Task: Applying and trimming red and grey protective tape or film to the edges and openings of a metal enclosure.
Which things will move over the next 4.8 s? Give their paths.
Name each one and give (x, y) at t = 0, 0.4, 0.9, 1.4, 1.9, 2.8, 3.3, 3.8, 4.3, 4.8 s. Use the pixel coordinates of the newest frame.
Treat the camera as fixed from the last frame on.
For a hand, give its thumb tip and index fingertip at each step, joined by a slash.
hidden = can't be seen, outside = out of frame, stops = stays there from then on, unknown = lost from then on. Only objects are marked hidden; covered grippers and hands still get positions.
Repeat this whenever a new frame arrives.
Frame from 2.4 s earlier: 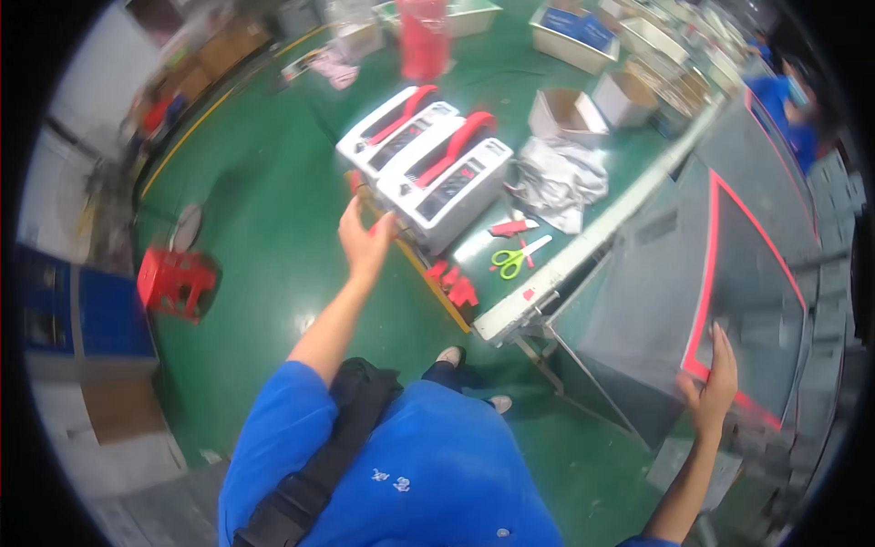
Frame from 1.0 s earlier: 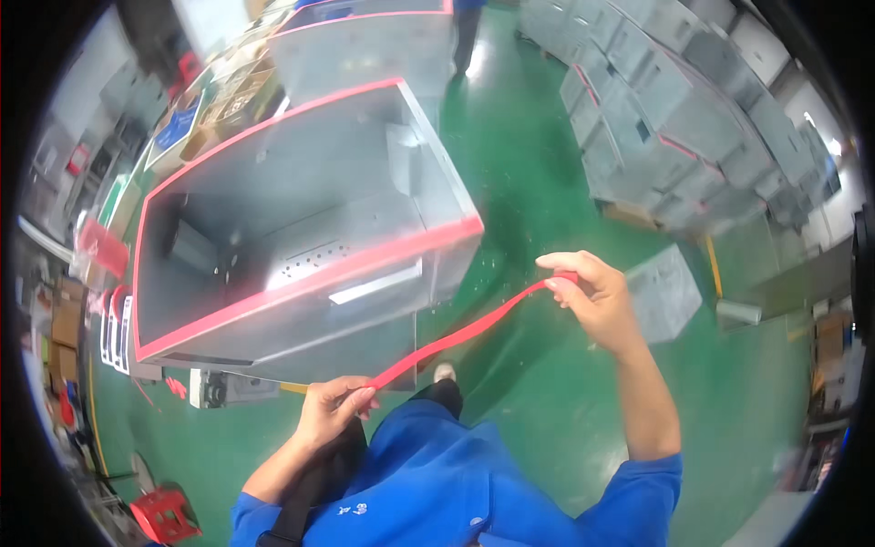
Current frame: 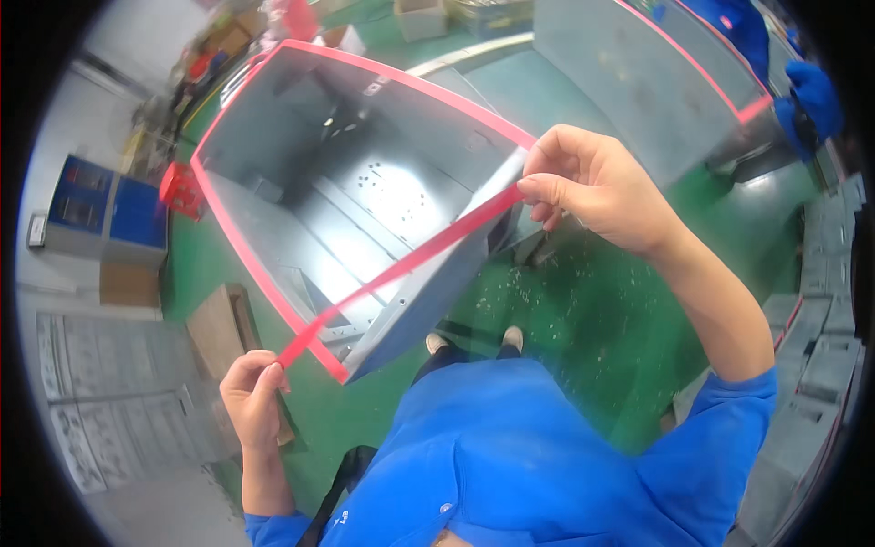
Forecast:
strip of red tape: (407, 264) (410, 261) (442, 239) (453, 230) (459, 219) (458, 219) (449, 227) (437, 250) (441, 271) (448, 260)
left hand: (276, 367)/(277, 359) (306, 381)/(307, 381) (328, 370)/(325, 374) (327, 376)/(322, 380) (328, 378)/(324, 382) (332, 381)/(327, 387) (339, 381)/(334, 388) (346, 377)/(340, 384) (345, 360)/(344, 367) (349, 359)/(348, 364)
right hand: (527, 183)/(532, 183) (516, 132)/(516, 130) (526, 139)/(528, 138) (528, 146)/(525, 145) (529, 146)/(526, 146) (531, 148)/(528, 147) (533, 135)/(526, 139) (535, 139)/(530, 141) (540, 130)/(539, 130) (542, 125)/(541, 124)

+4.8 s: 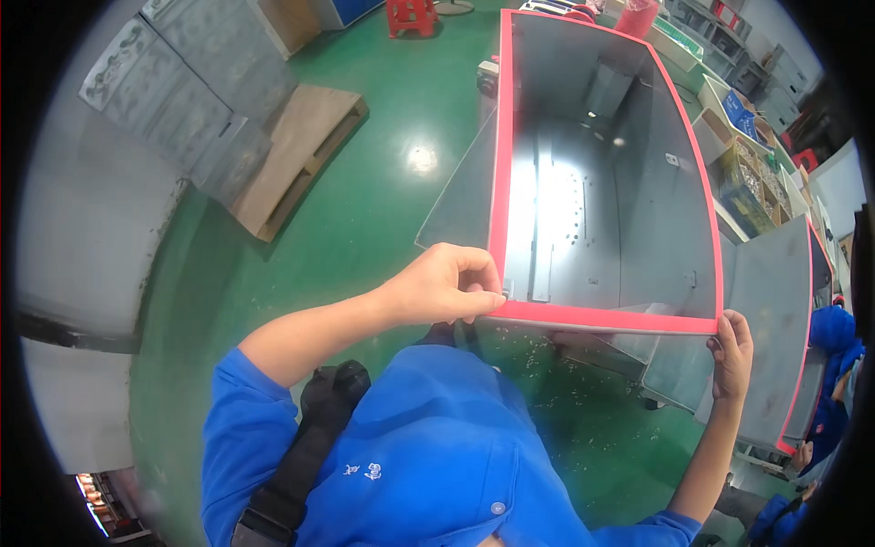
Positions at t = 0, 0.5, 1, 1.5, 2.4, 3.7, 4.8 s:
grey metal enclosure with red-taped rim: (602, 185) (602, 185) (597, 198) (581, 191) (562, 156) (565, 128) (579, 208)
strip of red tape: (608, 319) (608, 319) (601, 327) (625, 348) (605, 315) (608, 303) hidden
left hand: (502, 302)/(491, 303) (499, 307)/(489, 307) (476, 320)/(504, 285) (475, 324)/(510, 323) (459, 303)/(503, 314) (436, 163)/(465, 151) (502, 21)/(538, 36)
right hand: (724, 318)/(721, 315) (724, 318)/(721, 316) (724, 318)/(715, 313) (733, 342)/(726, 337) (554, 365)/(575, 339) (447, 320)/(491, 316) (681, 399)/(704, 421)

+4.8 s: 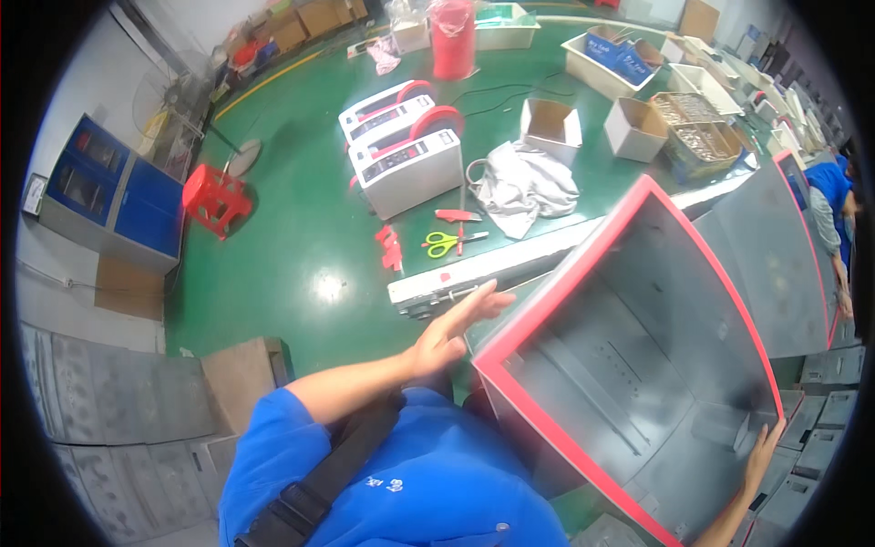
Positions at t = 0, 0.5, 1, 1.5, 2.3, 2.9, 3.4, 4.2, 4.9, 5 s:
grey metal enclosure with red-taped rim: (622, 369) (558, 254) (560, 253) (570, 252) (562, 246) (577, 263) (583, 266) (574, 254) (644, 395) (634, 353)
strip of red tape: hidden (717, 393) (717, 389) (722, 380) (720, 366) hidden hidden (733, 377) (735, 531) (734, 490)
red utility knife: (458, 215) (468, 218) (523, 230) (569, 205) (556, 224) (546, 203) (545, 188) (493, 239) (438, 292) (427, 302)
left hand: (461, 347)/(494, 283) (462, 237)/(467, 219) (531, 261)/(535, 255) (583, 265)/(592, 271) (571, 283)/(598, 272) (584, 257)/(564, 279) (582, 256)/(562, 272) (577, 244)/(554, 249) (461, 320)/(481, 275) (453, 314)/(471, 290)
right hand: (766, 428)/(783, 418) (594, 442)/(610, 426) (580, 448)/(577, 470) (596, 445)/(595, 452) (608, 450)/(601, 452) (605, 459)/(597, 465) (607, 461)/(599, 463) (618, 447)/(611, 447) (649, 544)/outside outside

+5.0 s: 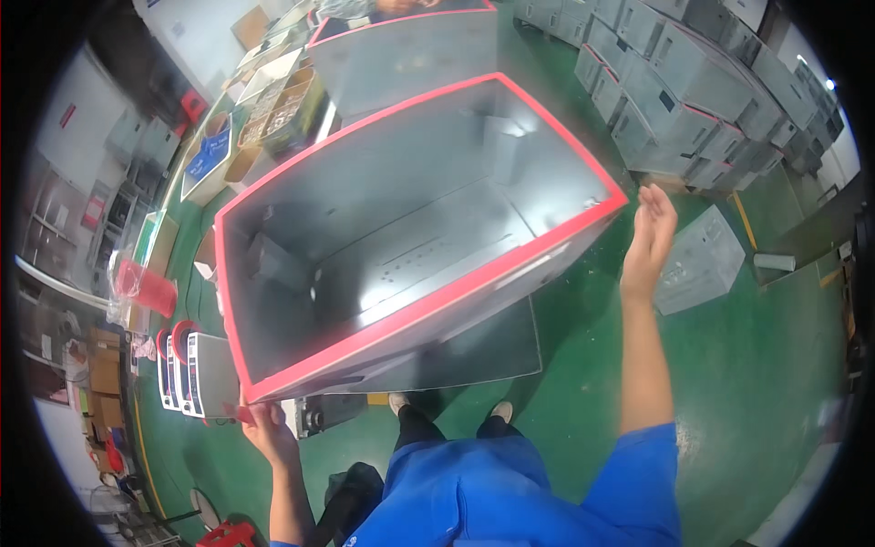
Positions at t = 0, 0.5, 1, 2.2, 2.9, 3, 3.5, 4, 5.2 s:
grey metal enclosure with red-taped rim: (410, 239) (440, 228) (519, 189) (517, 189) (516, 189) (519, 188) (523, 189) (524, 189) (512, 195)
strip of red tape: (567, 134) (555, 175) (526, 192) (535, 192) stops
red utility knife: (245, 414) (216, 408) hidden (522, 209) (520, 204) (519, 201) (523, 203) (519, 197) (516, 190)
left hand: (249, 401)/(251, 380) (215, 394)/(218, 382) (512, 233)/(492, 192) (586, 255)/(523, 221) (598, 261)/(549, 230) (597, 258)/(547, 230) (590, 258)/(552, 228) (586, 259)/(552, 227) (580, 270)/(555, 232)
right hand: (646, 209)/(650, 189) (611, 255)/(587, 241) (634, 259)/(618, 241) (521, 207)/(519, 208) (519, 203)/(517, 204) (521, 201)/(517, 202) (523, 201)/(518, 202) (521, 198)/(517, 198) (517, 194)/(518, 188)

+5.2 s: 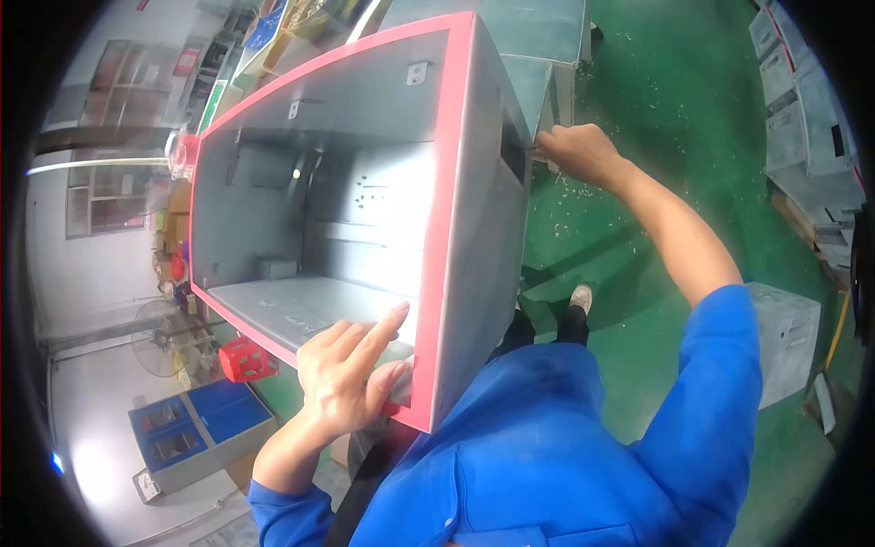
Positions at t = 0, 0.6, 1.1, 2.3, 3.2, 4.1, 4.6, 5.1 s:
strip of red tape: (440, 219) (441, 221) (441, 224) (432, 228) (430, 226) (427, 222) stops
red utility knife: (541, 145) (539, 153) (543, 175) (534, 181) (533, 179) (551, 181) (532, 176) (532, 175)
left hand: (407, 366)/(398, 304) (413, 364)/(407, 305) (410, 366)/(401, 307) (406, 367)/(397, 309) (399, 357)/(391, 302) (396, 352)/(386, 298) stops
right hand: (538, 153)/(546, 143) (539, 156)/(546, 150) (537, 175)/(541, 166) (528, 178)/(533, 175) (528, 175)/(537, 167) (543, 175)/(552, 169) (531, 174)/(539, 168) (525, 178)/(533, 167)

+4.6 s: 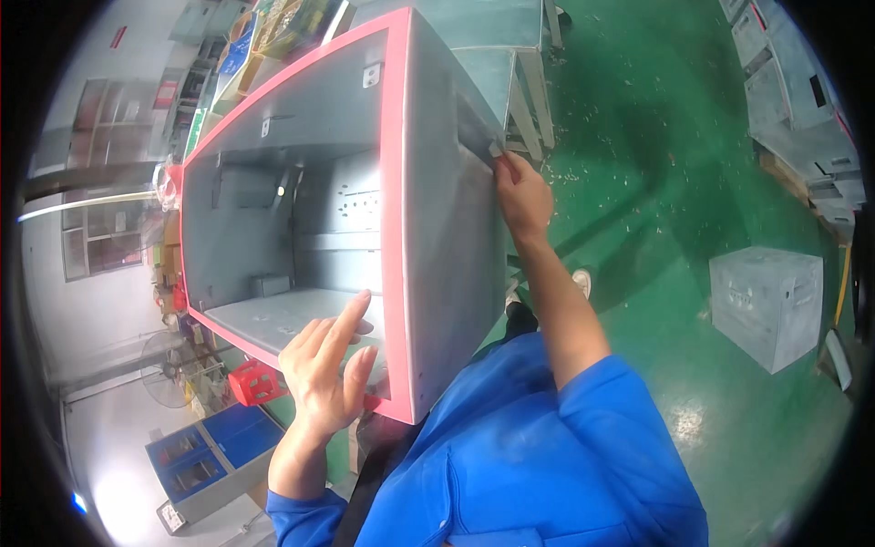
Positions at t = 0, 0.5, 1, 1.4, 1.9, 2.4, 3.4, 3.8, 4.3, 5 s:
red utility knife: (505, 163) (504, 162) (542, 175) (511, 165) (512, 134) (511, 134) (510, 133) (510, 136) (522, 140) (522, 139)
right hand: (503, 161)/(511, 155) (497, 165)/(505, 153) (536, 166)/(545, 161) (506, 166)/(508, 156) (516, 138)/(514, 132) (516, 142)/(518, 135) (524, 138)/(514, 133) (521, 145)/(512, 138) (502, 147)/(510, 140) (513, 156)/(506, 138)

